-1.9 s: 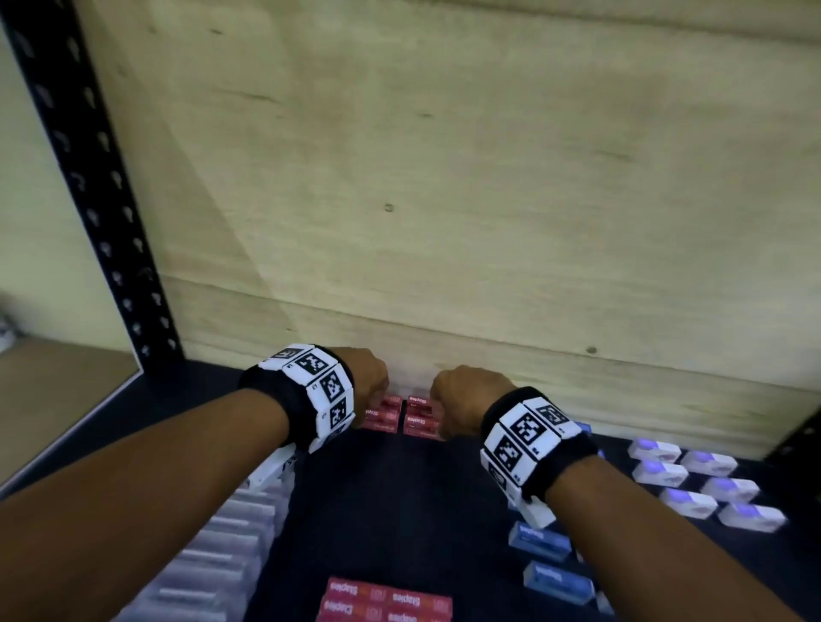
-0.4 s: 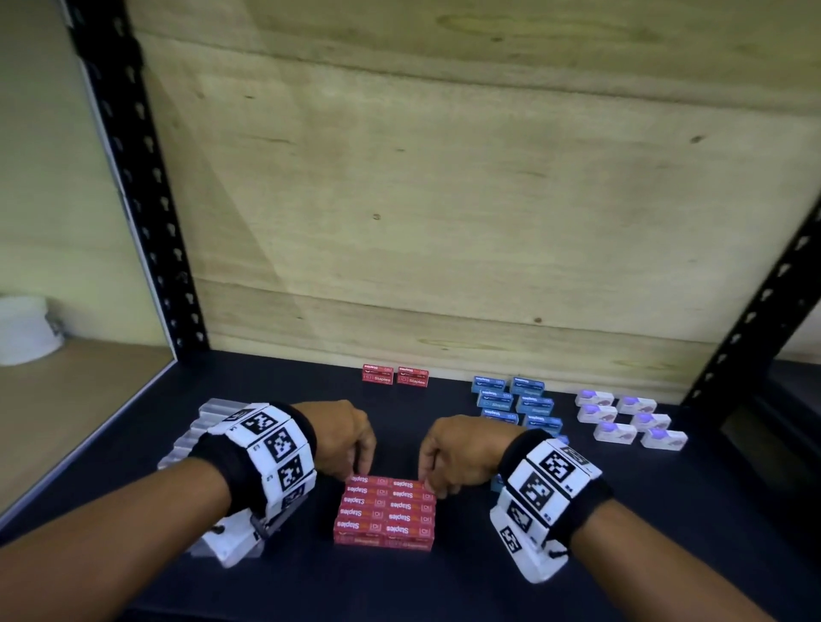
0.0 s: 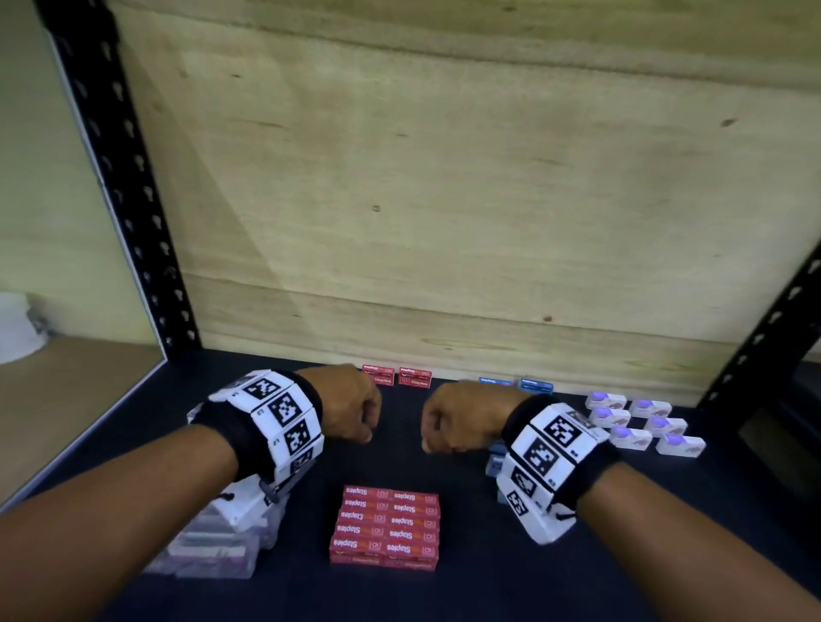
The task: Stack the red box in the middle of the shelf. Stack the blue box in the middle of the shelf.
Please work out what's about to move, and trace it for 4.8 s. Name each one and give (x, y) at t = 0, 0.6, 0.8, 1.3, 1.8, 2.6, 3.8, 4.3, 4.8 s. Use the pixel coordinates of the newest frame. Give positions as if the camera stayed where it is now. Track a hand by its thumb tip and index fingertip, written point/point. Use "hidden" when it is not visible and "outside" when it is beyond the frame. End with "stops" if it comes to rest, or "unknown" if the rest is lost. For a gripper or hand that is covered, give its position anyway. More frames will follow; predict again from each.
red staples box: (378, 375) (380, 374) (380, 376) (369, 441) (365, 481) (377, 484) stops
red staples box: (414, 377) (413, 377) (412, 381) (420, 464) (417, 485) (407, 481) stops
blue staples box: (527, 501) (527, 501) (527, 501) hidden hidden hidden (518, 492) (535, 536) (526, 564)
blue staples box: hidden hidden hidden hidden hidden (598, 513) (587, 510) (594, 549) (588, 584)
left hand: (371, 434)/(374, 423) (362, 379)/(371, 364) (362, 376)/(370, 368) (349, 436)/(356, 430) (341, 480)/(351, 478) (339, 572)/(389, 461) (524, 514)/(517, 472) (530, 533)/(523, 526) (533, 566)/(537, 550)
right hand: (424, 443)/(429, 444) (430, 378)/(430, 365) (430, 379)/(430, 372) (441, 462)/(439, 459) (440, 471)/(439, 479) (423, 591)/(409, 489) (606, 523)/(596, 487) (607, 556)/(606, 544) (606, 600)/(599, 582)

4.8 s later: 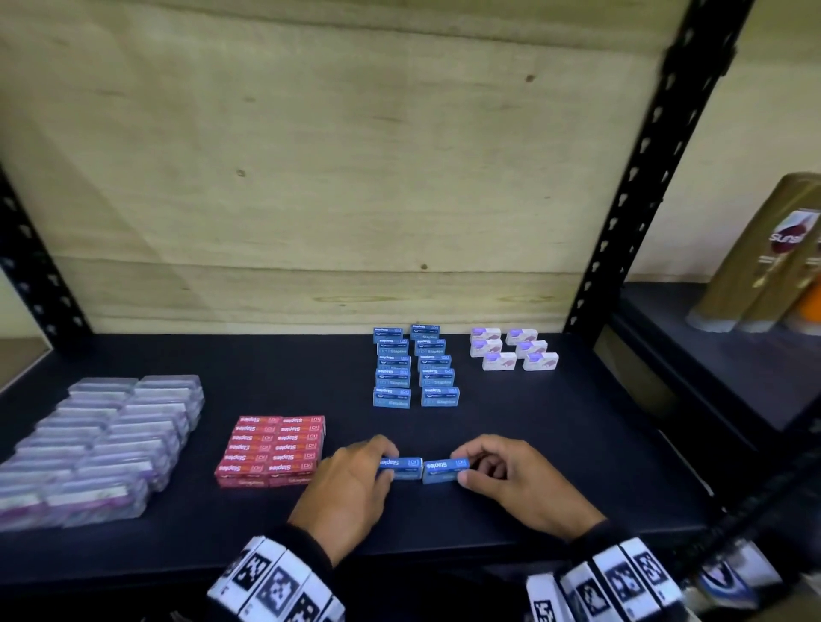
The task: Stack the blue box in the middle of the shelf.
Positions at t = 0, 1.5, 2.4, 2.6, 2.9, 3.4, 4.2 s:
blue staples box: (391, 398) (391, 398) (394, 398) (397, 421) (387, 456) (397, 456) (413, 453)
blue staples box: (440, 396) (440, 396) (440, 395) (449, 419) (463, 452) (462, 454) (444, 452)
left hand: (396, 462)/(401, 451) (412, 477)/(403, 437) (374, 395)/(385, 387) (377, 415)/(386, 409) (369, 460)/(377, 449) (394, 494)/(401, 456) (407, 482)/(415, 454)
right hand: (458, 479)/(452, 466) (458, 474)/(457, 438) (462, 398)/(458, 390) (471, 418)/(465, 415) (487, 457)/(480, 451) (459, 484)/(447, 454) (442, 477)/(434, 452)

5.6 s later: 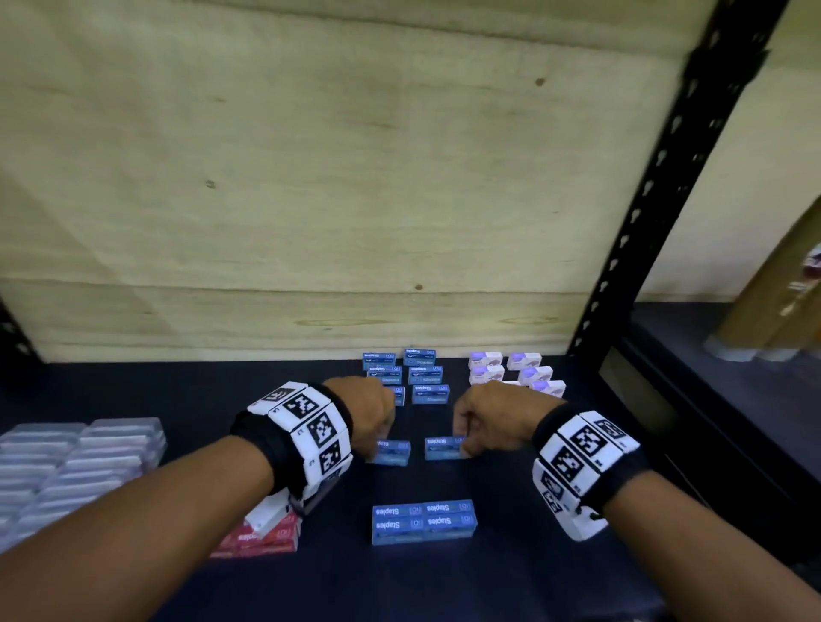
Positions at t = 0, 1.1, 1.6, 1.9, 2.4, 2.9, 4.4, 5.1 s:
blue staples box: (390, 451) (397, 501) stops
blue staples box: (445, 448) (447, 497) stops
blue staples box: (394, 395) (394, 395) (391, 394) (390, 395) (386, 467) (377, 493) (396, 487) (396, 487)
blue staples box: (431, 394) (431, 394) (429, 393) (429, 395) (448, 466) (461, 489) (444, 484) (444, 484)
blue staples box: (384, 375) (384, 375) (384, 375) (384, 375) (384, 375) (384, 375) (389, 374) (384, 404)
blue staples box: (425, 375) (425, 375) (425, 375) (425, 375) (425, 375) (425, 375) (425, 374) (428, 395)
left hand: (374, 454)/(376, 441) (374, 497)/(399, 490) (385, 396)/(387, 379) (375, 394)/(376, 387) (374, 472)/(378, 457) (357, 487)/(384, 480) (384, 385)/(388, 371) (372, 403)/(372, 395)
right hand: (462, 453)/(461, 441) (471, 494)/(449, 489) (450, 392)/(443, 377) (443, 397)/(438, 384) (462, 470)/(457, 457) (487, 487)/(468, 482) (445, 383)/(439, 374) (438, 398)/(438, 389)

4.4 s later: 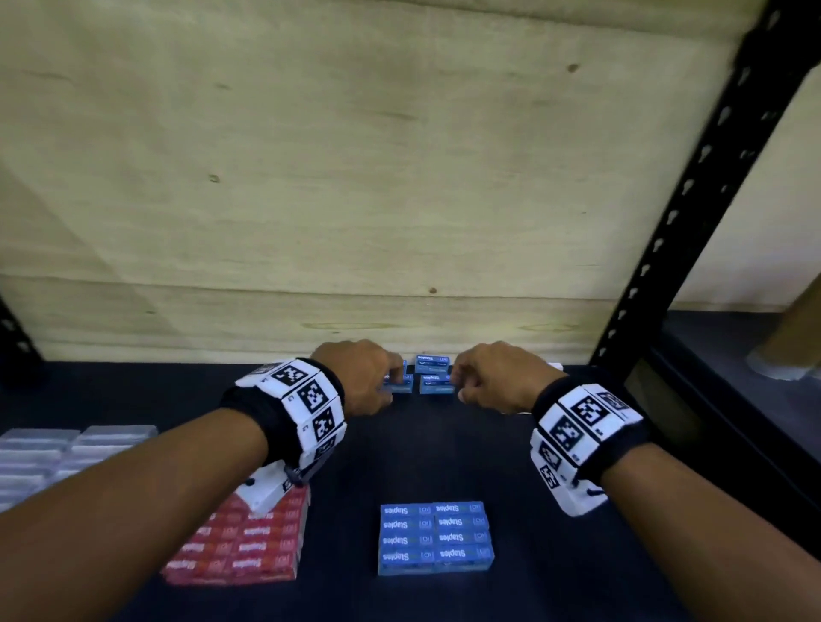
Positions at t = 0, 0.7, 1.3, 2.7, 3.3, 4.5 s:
blue staples box: (399, 383) (394, 415) (380, 503) (404, 498) stops
blue staples box: (437, 383) (440, 406) (474, 498) (455, 495) stops
blue staples box: (390, 367) (390, 367) (390, 367) (390, 367) (389, 367) (385, 488)
blue staples box: (432, 364) (432, 364) (432, 364) (432, 364) (431, 364) (465, 481)
left hand: (394, 396)/(399, 380) (380, 414)/(380, 404) (352, 504)/(380, 488) (384, 511)/(406, 490) (377, 367)/(380, 350) (363, 484)/(391, 476)
right hand: (459, 395)/(453, 385) (451, 411)/(451, 400) (499, 505)/(477, 497) (472, 497)/(454, 495) (448, 368)/(444, 350) (501, 484)/(468, 479)

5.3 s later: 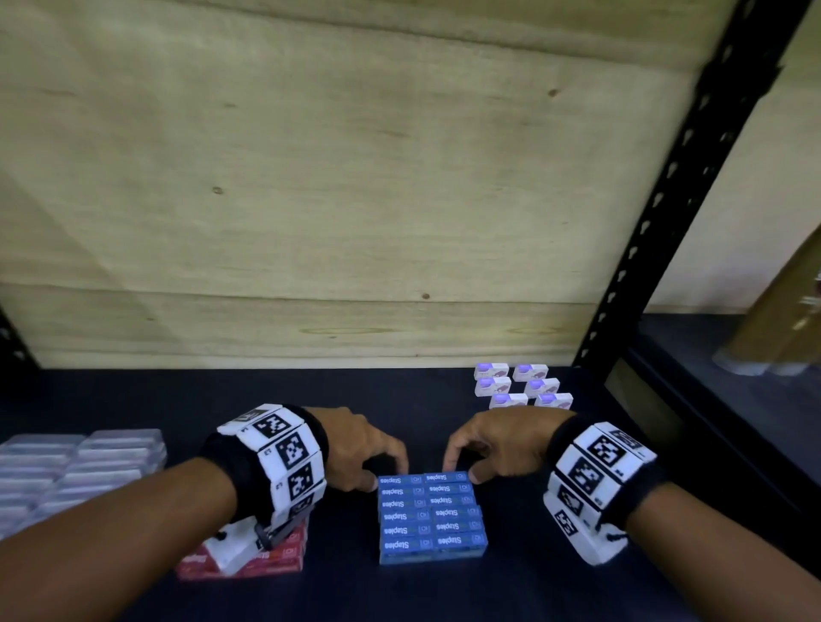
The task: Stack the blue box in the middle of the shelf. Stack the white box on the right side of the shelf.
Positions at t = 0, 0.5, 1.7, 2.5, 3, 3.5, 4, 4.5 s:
white and purple box: (508, 401) (508, 401) (530, 425) (562, 533) stops
white and purple box: (553, 401) (553, 401) (562, 423) (603, 529) stops
left hand: (385, 480)/(408, 471) (383, 484)/(410, 471) (522, 423)/(514, 414) (557, 531)/(545, 515) (556, 532)/(547, 518) (557, 533)/(548, 521) (557, 479)/(528, 451) (489, 386)/(482, 372)
right hand: (467, 475)/(443, 473) (473, 479)/(447, 475) (575, 428)/(570, 420) (615, 533)/(607, 520) (616, 532)/(608, 519) (609, 535)/(606, 524) (597, 464)/(590, 438) (556, 384)/(541, 372)

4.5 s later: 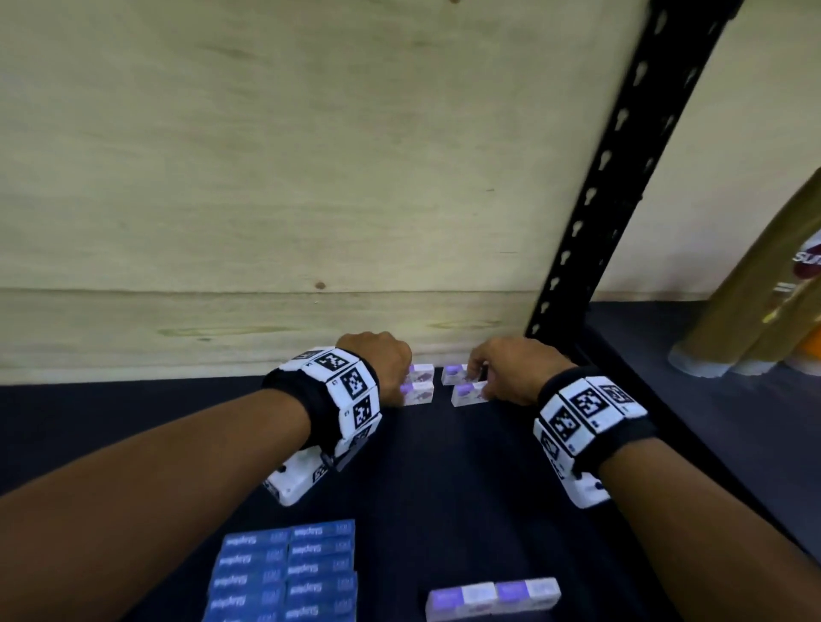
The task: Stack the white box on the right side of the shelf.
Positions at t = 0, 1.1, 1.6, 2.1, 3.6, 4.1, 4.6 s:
white and purple box: (416, 394) (432, 576) (455, 577) (473, 577) (464, 578) stops
white and purple box: (470, 394) (533, 566) (536, 572) (522, 573) stops
white and purple box: (421, 373) (421, 373) (421, 373) (421, 373) (435, 536) (445, 554) (465, 554)
white and purple box: (455, 373) (455, 373) (455, 373) (455, 373) (516, 525) (543, 557) (517, 553)
left hand: (403, 396)/(398, 378) (410, 600)/(403, 558) outside/(451, 569) outside/(469, 564) (417, 535)/(407, 512) (399, 621)/(427, 557) outside/(449, 562)
right hand: (486, 390)/(472, 376) (566, 584)/(548, 569) outside/(518, 577) (534, 613)/(497, 550) (541, 529)/(529, 516) (566, 590)/(528, 549) outside/(505, 551)

